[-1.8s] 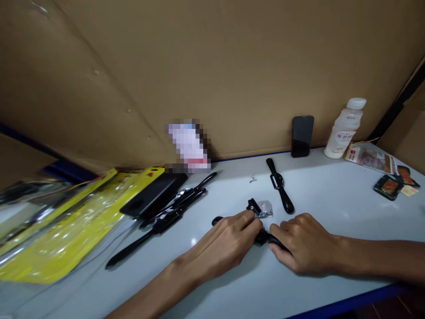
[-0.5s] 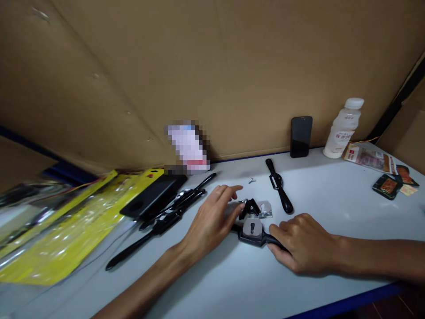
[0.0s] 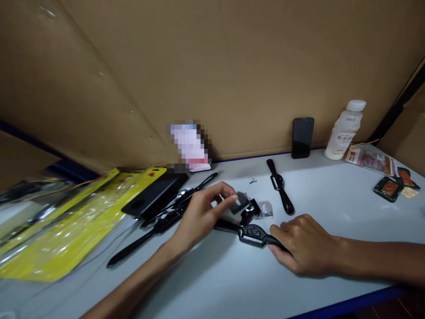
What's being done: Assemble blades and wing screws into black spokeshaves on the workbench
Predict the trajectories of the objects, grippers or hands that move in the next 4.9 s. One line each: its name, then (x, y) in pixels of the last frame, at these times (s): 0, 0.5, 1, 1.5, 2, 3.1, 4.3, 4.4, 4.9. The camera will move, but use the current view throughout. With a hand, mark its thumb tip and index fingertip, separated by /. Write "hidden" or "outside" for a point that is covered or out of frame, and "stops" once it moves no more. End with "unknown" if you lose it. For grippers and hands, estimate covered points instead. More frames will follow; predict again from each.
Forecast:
black spokeshave: (253, 235) (253, 234) (252, 237) (270, 187) (264, 184) (260, 183) stops
black spokeshave: (166, 222) (166, 222) (166, 222) (166, 222) (166, 222) (208, 240) (243, 234) (244, 233) (250, 235)
black blade cap with wing screw: (168, 218) (168, 218) (168, 218) (168, 218) (168, 218) hidden (248, 229) (249, 228) (255, 232)
left hand: (239, 198)/(235, 204) (233, 193)/(236, 199) (208, 181)/(217, 195) (209, 186)/(217, 200) (221, 190)/(221, 188) (249, 232)/(244, 228) (237, 210)/(242, 207) (237, 211)/(246, 208) (251, 229)/(241, 229)
right hand: (273, 247)/(276, 242) (272, 246)/(276, 242) (275, 235)/(282, 243) (281, 193)/(281, 193) (278, 215)/(271, 197) (276, 248)/(266, 244) (274, 247)/(267, 244) (273, 244)/(269, 239) (276, 246)/(277, 244)

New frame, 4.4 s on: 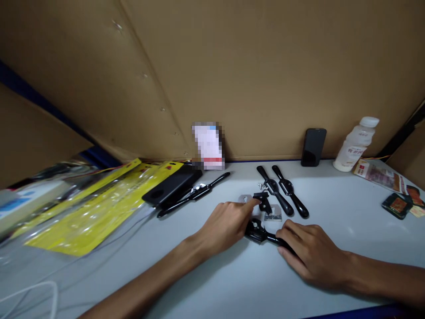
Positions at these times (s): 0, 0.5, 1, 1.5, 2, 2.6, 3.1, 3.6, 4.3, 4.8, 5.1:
black spokeshave: (254, 233) (259, 235) (262, 245) (263, 243) (264, 244) (264, 244) (265, 243) (265, 243) (265, 244) stops
black blade cap with wing screw: (256, 229) (260, 234) (265, 243) (265, 240) (267, 240) (266, 238) (266, 237) (267, 238) (267, 237) (265, 239) (254, 217)
left hand: (248, 211)/(255, 210) (259, 230)/(250, 229) (262, 236)/(253, 243) (258, 235)/(251, 244) (265, 237)/(254, 240) (264, 241)/(251, 246) (266, 242)/(258, 246) (265, 238)/(257, 240) (266, 244)/(261, 245) (262, 226)/(251, 234) (254, 210)/(249, 212)
right hand: (281, 247)/(276, 242) (283, 249)/(284, 247) (279, 252)/(287, 252) stops

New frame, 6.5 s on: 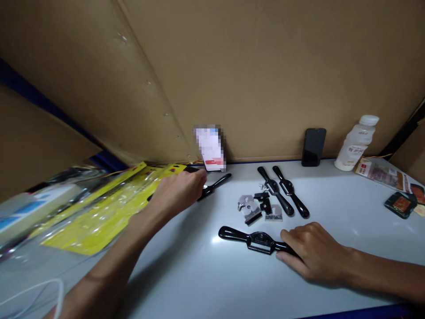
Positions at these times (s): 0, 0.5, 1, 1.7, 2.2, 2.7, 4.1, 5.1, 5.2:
black spokeshave: (261, 243) (263, 237) (277, 192) (284, 187) stops
black spokeshave: (203, 192) (201, 197) (201, 199) (221, 236) (242, 233) (259, 250) (262, 252) (263, 248) (262, 248)
black blade cap with wing screw: hidden hidden hidden hidden (243, 229) (260, 250) (264, 249) (265, 246) (263, 245)
left hand: (206, 180)/(202, 184) (217, 194)/(210, 198) (218, 197)/(213, 202) (233, 242)/(236, 250) (248, 211)/(248, 220) (260, 242)/(251, 245) (262, 244)/(250, 250) (249, 240)/(254, 251) (252, 233)/(254, 243)
right hand: (280, 254)/(287, 251) (280, 249)/(285, 246) (292, 206)/(300, 214) (295, 201)/(296, 198) (277, 245)/(284, 241) (276, 255)/(285, 251) (278, 256)/(287, 253) stops

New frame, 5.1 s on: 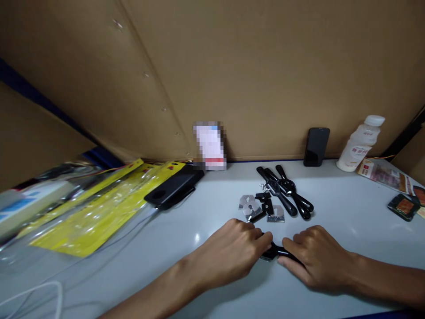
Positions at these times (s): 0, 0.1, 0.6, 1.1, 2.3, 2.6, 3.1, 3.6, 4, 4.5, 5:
black blade cap with wing screw: (269, 249) (267, 248) (270, 250) (267, 245) (266, 251) (270, 243) (268, 242) (266, 249) (268, 248) (262, 238) (237, 202)
left hand: (251, 241)/(256, 253) (254, 234)/(256, 245) (253, 245)/(257, 256) (246, 238)/(253, 247) (254, 236)/(255, 247) (249, 241)/(255, 252) (247, 235)/(252, 244) (253, 234)/(255, 244) (265, 238)/(257, 243) (262, 231)/(256, 242) (233, 194)/(235, 197)

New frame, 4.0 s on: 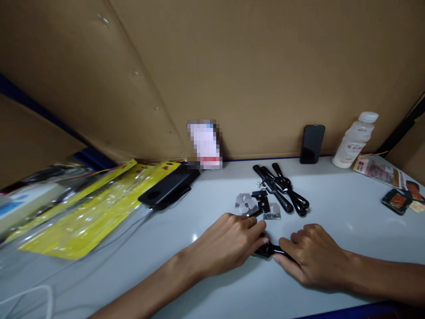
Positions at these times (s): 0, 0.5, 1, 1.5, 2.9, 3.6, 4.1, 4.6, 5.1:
black spokeshave: (261, 249) (260, 249) (259, 249) (259, 249) (259, 246) (252, 246) (237, 242) (218, 220) (203, 201)
slotted steel blade: hidden (258, 244) (258, 244) (258, 244) (227, 190) (242, 192) stops
black blade cap with wing screw: (264, 245) (259, 235) (233, 201) stops
left hand: (261, 235)/(254, 240) (258, 229)/(252, 239) (229, 192)/(231, 195) (228, 190)/(233, 187) (227, 186)/(228, 185) (267, 246)/(261, 247) (249, 238)/(243, 244) unknown
right hand: (277, 255)/(288, 254) (277, 254)/(288, 253) (277, 255)/(286, 253) (278, 256)/(286, 252) (277, 256)/(285, 250) (279, 265)/(274, 256) (283, 236)/(277, 230) (297, 200)/(298, 198) (300, 202)/(304, 208)

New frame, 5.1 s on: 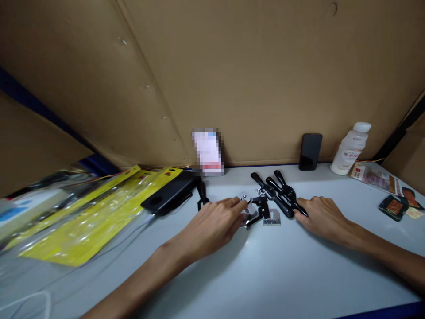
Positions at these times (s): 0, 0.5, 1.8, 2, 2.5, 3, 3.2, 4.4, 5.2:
black spokeshave: (284, 194) (281, 192) (259, 263) (259, 263) (259, 263) (259, 263) (259, 262) (258, 257) (257, 257)
slotted steel blade: (272, 217) (272, 217) (272, 217) (265, 217) (256, 218) (258, 222) (259, 222) (259, 251) (257, 251)
black blade cap with wing screw: (253, 221) (253, 221) (253, 221) (253, 221) (253, 221) (253, 221) (253, 221) (253, 221) (239, 216)
left hand: (237, 214)/(239, 216) (242, 227)/(242, 236) (260, 232)/(273, 216) (258, 228)/(263, 225) (255, 224)/(249, 213) (253, 227)/(253, 219) (254, 226)/(258, 219) (254, 241)/(255, 250) (235, 230)/(237, 228)
right hand: (300, 208)/(303, 214) (292, 208)/(300, 218) (279, 275)/(282, 273) (280, 275)/(282, 273) (280, 276)/(283, 273) (280, 275)/(281, 271) (279, 273)/(283, 271) (277, 264)/(281, 258) (277, 264)/(281, 258)

